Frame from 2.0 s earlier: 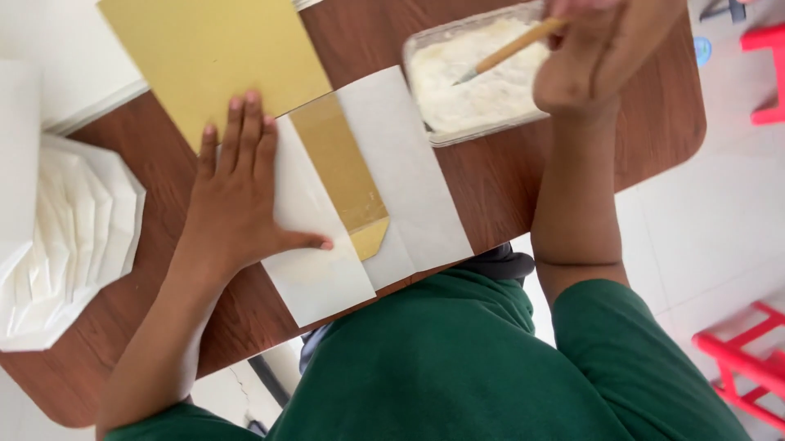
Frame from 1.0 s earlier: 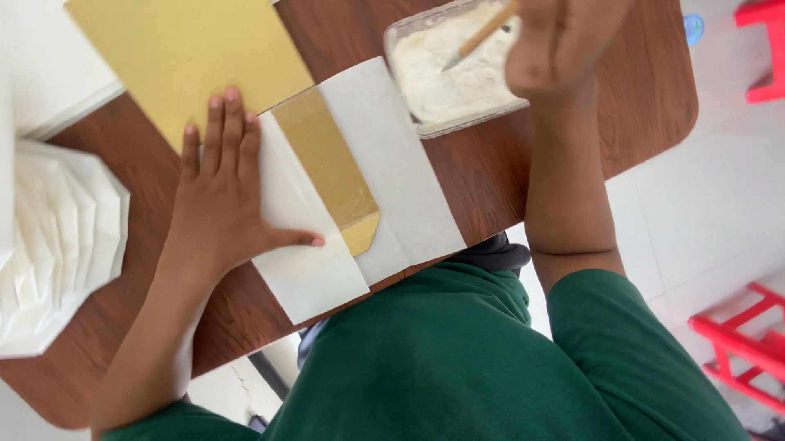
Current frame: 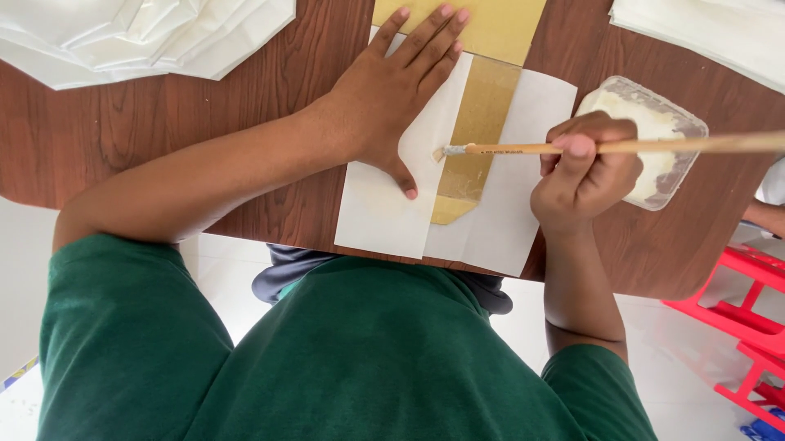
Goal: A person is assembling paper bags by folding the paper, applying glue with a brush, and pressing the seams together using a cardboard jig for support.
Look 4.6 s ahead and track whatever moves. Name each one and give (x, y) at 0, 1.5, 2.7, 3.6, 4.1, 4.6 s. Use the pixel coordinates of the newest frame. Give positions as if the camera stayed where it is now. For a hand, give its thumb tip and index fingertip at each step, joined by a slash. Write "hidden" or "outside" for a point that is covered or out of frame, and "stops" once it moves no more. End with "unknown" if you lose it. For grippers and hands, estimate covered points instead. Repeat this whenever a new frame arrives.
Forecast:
wooden-handled glue brush: (577, 148) (572, 202) (560, 211) hidden hidden hidden
right hand: (586, 139)/(569, 140) (578, 201)/(552, 188) (553, 210)/(527, 198) unknown

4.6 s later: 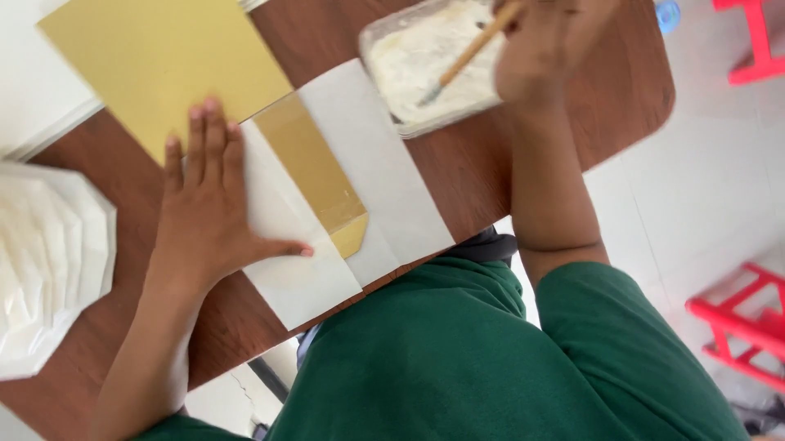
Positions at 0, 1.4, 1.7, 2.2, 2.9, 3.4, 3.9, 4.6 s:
wooden-handled glue brush: hidden (356, 181) (391, 249) (387, 241) (402, 220) (383, 220) stops
left hand: (313, 253)/(232, 118) (316, 259)/(245, 118) stops

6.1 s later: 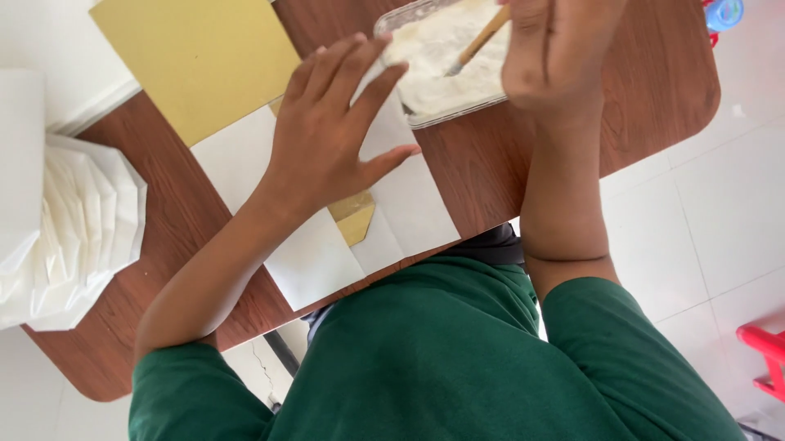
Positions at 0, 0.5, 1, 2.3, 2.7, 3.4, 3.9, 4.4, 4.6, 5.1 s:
wooden-handled glue brush: hidden (473, 30) (492, 25) (359, 154) (344, 191) (410, 302) (404, 296) (410, 284) (400, 280) (413, 281)
left hand: (427, 144)/(399, 67) (438, 136)/(401, 12) (432, 141)/(394, 10) (326, 252)/(273, 165) (327, 242)/(283, 166) (327, 240)/(282, 154) (325, 244)/(276, 143) (323, 242)/(296, 136) stops

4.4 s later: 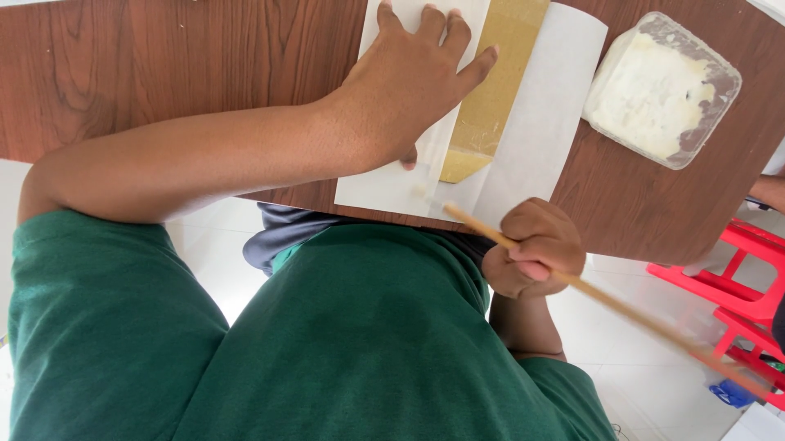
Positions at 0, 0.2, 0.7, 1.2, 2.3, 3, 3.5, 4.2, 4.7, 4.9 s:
wooden-handled glue brush: (546, 266) (533, 257) (538, 263) (724, 239) (774, 225) (738, 195) (588, 289) (587, 237) (549, 266) (582, 263)
left hand: (400, 161)/(491, 44) (401, 164)/(490, 45) (402, 165)/(488, 49) (461, 131)/(528, 34) (572, 146)/(713, 26) (511, 77)/(525, 15) (420, 159)/(389, 99) (412, 146)/(388, 98) stops
right hand: (539, 265)/(514, 250) (513, 249)/(497, 241) (521, 254)/(501, 253) (770, 249)/(734, 240) outside/(742, 198) outside/(749, 201) (578, 280)/(546, 261) (572, 231)/(547, 218) (538, 262)/(511, 246) (576, 265)/(548, 249)

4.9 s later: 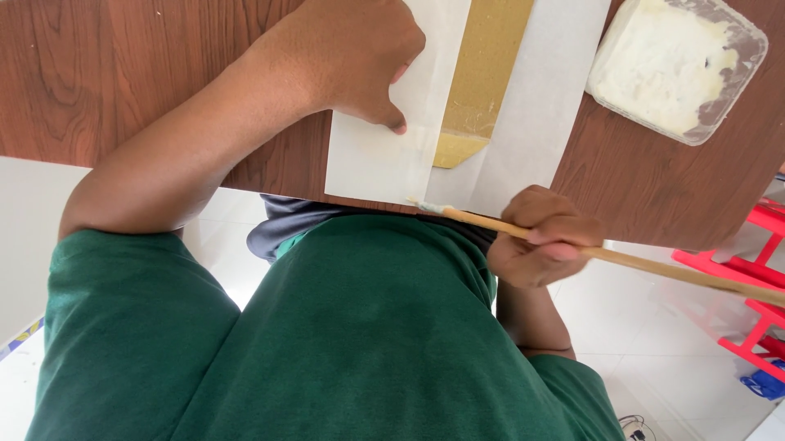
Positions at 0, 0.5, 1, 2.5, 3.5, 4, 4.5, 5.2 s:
wooden-handled glue brush: (574, 247) (573, 217) (549, 227) (639, 191) (744, 114) (727, 116) (728, 101) (717, 89)
left hand: (397, 131)/(374, 80) (396, 130)/(372, 81) (397, 132)/(373, 82) (415, 122)/(360, 74) (574, 113)/(630, 38) (621, 122)/outside (537, 54)/outside (395, 108)/(382, 39)
right hand: (567, 249)/(540, 234) (562, 217)/(531, 211) (531, 225)/(504, 219) (669, 201)/(615, 191) outside/(772, 97) (783, 94)/(720, 127) outside/(686, 165) (550, 151)/(547, 172)

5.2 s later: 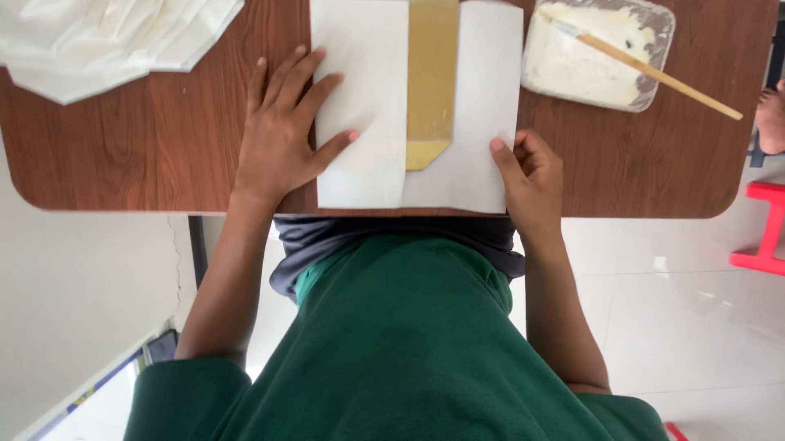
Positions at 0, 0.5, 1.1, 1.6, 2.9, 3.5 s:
white paper sheet (bag blank): (415, 104) (399, 108) (394, 105) (396, 108) (394, 93) (394, 98)
left hand: (357, 128)/(338, 80) (355, 151)/(339, 98) (372, 162)/(365, 110) (372, 65)/(366, 36) (380, 43)/(378, 8) (381, 44)/(380, 9)
right hand: (495, 141)/(499, 159) (469, 106)/(484, 134) (422, 95)/(444, 108) (412, 92)/(430, 103) (411, 78)/(438, 96) (410, 85)/(436, 99)

